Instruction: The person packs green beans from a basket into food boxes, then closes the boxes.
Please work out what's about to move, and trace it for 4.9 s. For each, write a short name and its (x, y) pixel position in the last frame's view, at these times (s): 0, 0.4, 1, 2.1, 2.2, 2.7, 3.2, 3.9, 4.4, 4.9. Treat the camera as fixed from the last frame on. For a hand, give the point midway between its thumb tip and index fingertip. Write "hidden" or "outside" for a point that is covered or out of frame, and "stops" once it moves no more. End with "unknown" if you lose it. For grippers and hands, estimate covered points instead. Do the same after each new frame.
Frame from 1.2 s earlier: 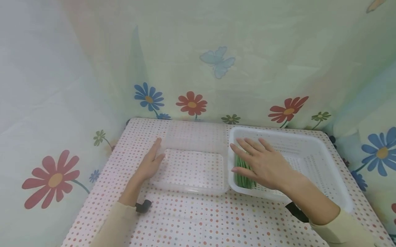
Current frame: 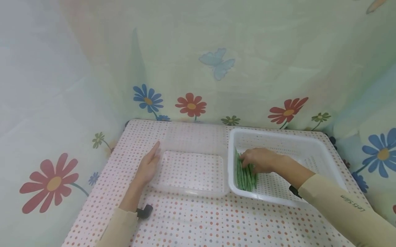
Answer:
green bean: hidden hidden (251, 173) (242, 153) (237, 151) (213, 140) (192, 135) (176, 137) (173, 151) (175, 161)
right hand: (256, 172) (259, 173) (261, 173) (253, 154) (248, 153) (219, 144) (197, 139) (183, 138) (180, 152) (181, 161)

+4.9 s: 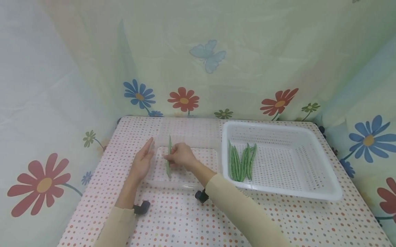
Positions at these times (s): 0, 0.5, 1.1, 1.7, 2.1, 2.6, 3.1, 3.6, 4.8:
green bean: (169, 157) (169, 165) stops
right hand: (176, 157) (177, 160) (177, 163) (176, 159) (171, 148) (175, 138) (191, 130) (207, 125) (243, 150)

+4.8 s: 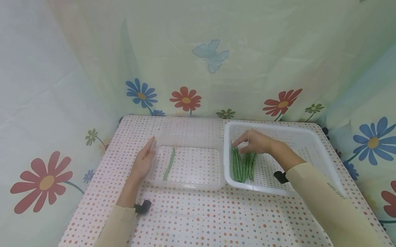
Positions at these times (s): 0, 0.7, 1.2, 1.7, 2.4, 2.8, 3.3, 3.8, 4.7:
green bean: hidden (236, 163) (237, 162) (239, 160) (238, 147) (233, 141) (223, 140) (212, 138) (188, 144)
right hand: (245, 150) (244, 161) (246, 162) (247, 162) (245, 149) (239, 143) (228, 139) (216, 137) (192, 140)

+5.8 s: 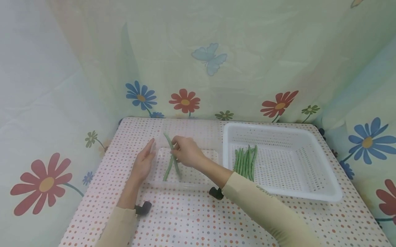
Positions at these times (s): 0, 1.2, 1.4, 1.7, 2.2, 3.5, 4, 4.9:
green bean: (174, 155) (174, 162) (174, 163) stops
right hand: (179, 149) (184, 153) (185, 154) (185, 157) (183, 159) (175, 145) (177, 139) (192, 132)

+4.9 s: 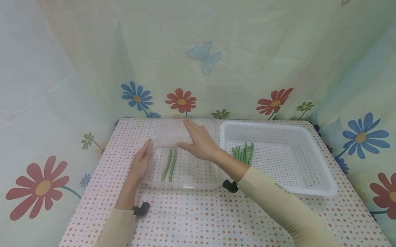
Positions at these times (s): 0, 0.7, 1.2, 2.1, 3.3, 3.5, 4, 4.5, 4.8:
right hand: (189, 132) (208, 124) (218, 125) (231, 133) (245, 160) (243, 160) stops

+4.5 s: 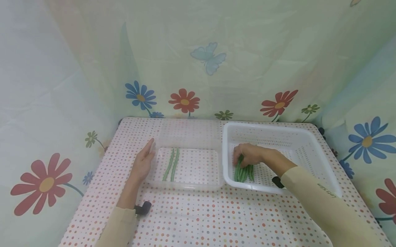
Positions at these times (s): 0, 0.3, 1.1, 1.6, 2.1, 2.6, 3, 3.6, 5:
green bean: (239, 163) (239, 158) (237, 149) (234, 140) (227, 135) (216, 136) (208, 136) (197, 140) (180, 151)
right hand: (246, 167) (246, 165) (244, 152) (241, 141) (235, 136) (225, 137) (216, 138) (204, 142) (187, 150)

